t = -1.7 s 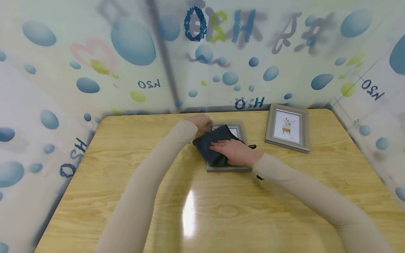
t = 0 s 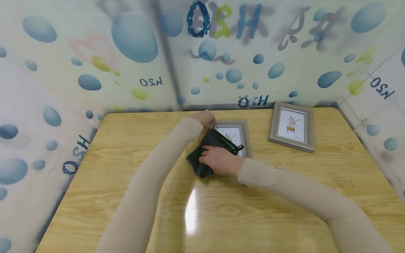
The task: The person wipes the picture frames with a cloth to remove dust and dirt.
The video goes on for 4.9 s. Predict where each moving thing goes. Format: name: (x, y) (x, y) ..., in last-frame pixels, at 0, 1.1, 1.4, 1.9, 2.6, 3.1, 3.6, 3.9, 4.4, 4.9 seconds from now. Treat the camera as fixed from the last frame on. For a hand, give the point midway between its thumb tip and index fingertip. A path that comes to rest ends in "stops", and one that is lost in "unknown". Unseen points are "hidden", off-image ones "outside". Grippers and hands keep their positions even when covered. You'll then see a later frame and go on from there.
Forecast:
dark gray cloth: (210, 152) (215, 167) (224, 164) (260, 129) (276, 125) (280, 124) (291, 124) stops
gray picture frame: (231, 143) (232, 143) (231, 142) (231, 143) (205, 134) (184, 131) (172, 132) (166, 133) (161, 133) (159, 129)
left hand: (208, 127) (209, 129) (210, 129) (215, 165) (187, 154) (167, 149) (154, 147) (147, 148) (141, 147) (141, 144)
right hand: (202, 163) (211, 179) (227, 170) (268, 128) (286, 124) (289, 122) (300, 121) stops

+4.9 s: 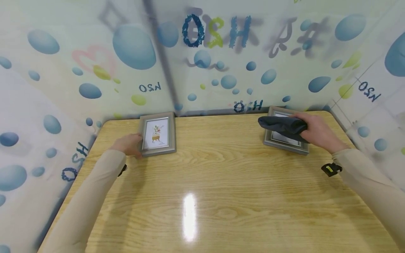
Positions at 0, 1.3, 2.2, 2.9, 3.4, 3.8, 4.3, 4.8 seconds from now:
dark gray cloth: (284, 126) (314, 104) (308, 113) (290, 118) (267, 119) (244, 112) (234, 118) (212, 119)
gray picture frame: (287, 130) (287, 129) (272, 138) (245, 142) (229, 143) (226, 145) stops
left hand: (140, 148) (262, 140) (253, 148) (226, 157) (213, 164) (209, 167) (206, 164) (206, 165)
right hand: (292, 124) (326, 105) (320, 112) (300, 116) (276, 117) (251, 111) (231, 122) (206, 123)

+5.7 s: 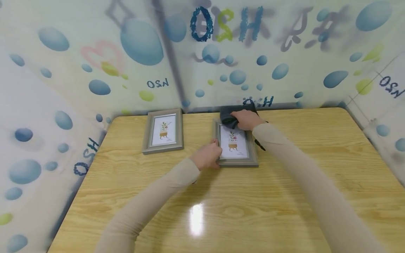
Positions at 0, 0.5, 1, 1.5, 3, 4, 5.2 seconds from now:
dark gray cloth: (237, 115) (218, 120) (245, 121) (217, 123) (241, 121) (254, 142) (255, 130)
right hand: (231, 119) (218, 128) (239, 129) (219, 130) (245, 129) (254, 152) (249, 129)

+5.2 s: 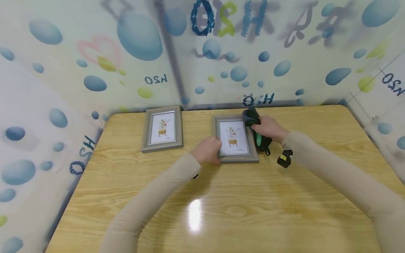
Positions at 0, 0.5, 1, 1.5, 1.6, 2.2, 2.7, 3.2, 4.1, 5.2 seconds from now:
dark gray cloth: (256, 128) (258, 135) (252, 115) (244, 118) (241, 118) (228, 122) (244, 123) (222, 122) (229, 127) (243, 134)
left hand: (215, 158) (215, 158) (214, 159) (214, 159) (214, 159) (215, 159) (215, 159) (215, 159) (216, 160) (211, 137)
right hand: (250, 127) (252, 134) (245, 118) (235, 126) (230, 125) (228, 129) (229, 136) (221, 133) (223, 137) (241, 146)

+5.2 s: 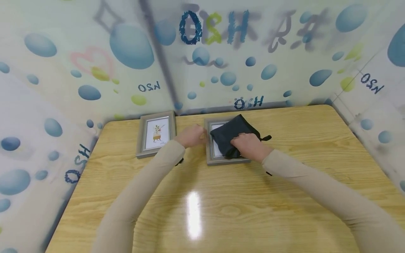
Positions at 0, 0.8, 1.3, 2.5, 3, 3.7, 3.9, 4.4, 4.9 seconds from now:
dark gray cloth: (234, 136) (224, 139) (228, 138) (243, 144) (218, 146) (247, 146) (237, 147) (226, 152) (238, 149)
left hand: (204, 139) (205, 128) (205, 126) (204, 128) (204, 125) (204, 126) (204, 128) (204, 126) (204, 133)
right hand: (233, 147) (219, 148) (225, 148) (235, 155) (218, 155) (237, 156) (227, 157) (229, 160) (237, 161)

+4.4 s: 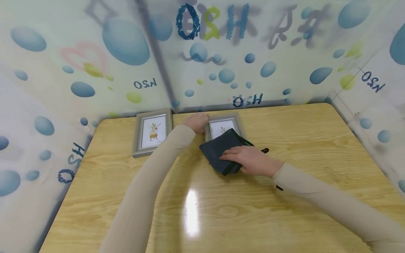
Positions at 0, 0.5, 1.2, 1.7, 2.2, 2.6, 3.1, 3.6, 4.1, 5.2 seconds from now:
dark gray cloth: (224, 151) (236, 149) (226, 158) (246, 155) (215, 161) (250, 154) (237, 153) (218, 143) (219, 153) (218, 154)
left hand: (201, 125) (202, 132) (207, 130) (207, 130) (208, 130) (207, 130) (206, 131) (205, 128) (204, 128) (207, 124)
right hand: (228, 160) (235, 161) (222, 167) (239, 164) (211, 171) (248, 164) (238, 163) (210, 151) (216, 160) (212, 165)

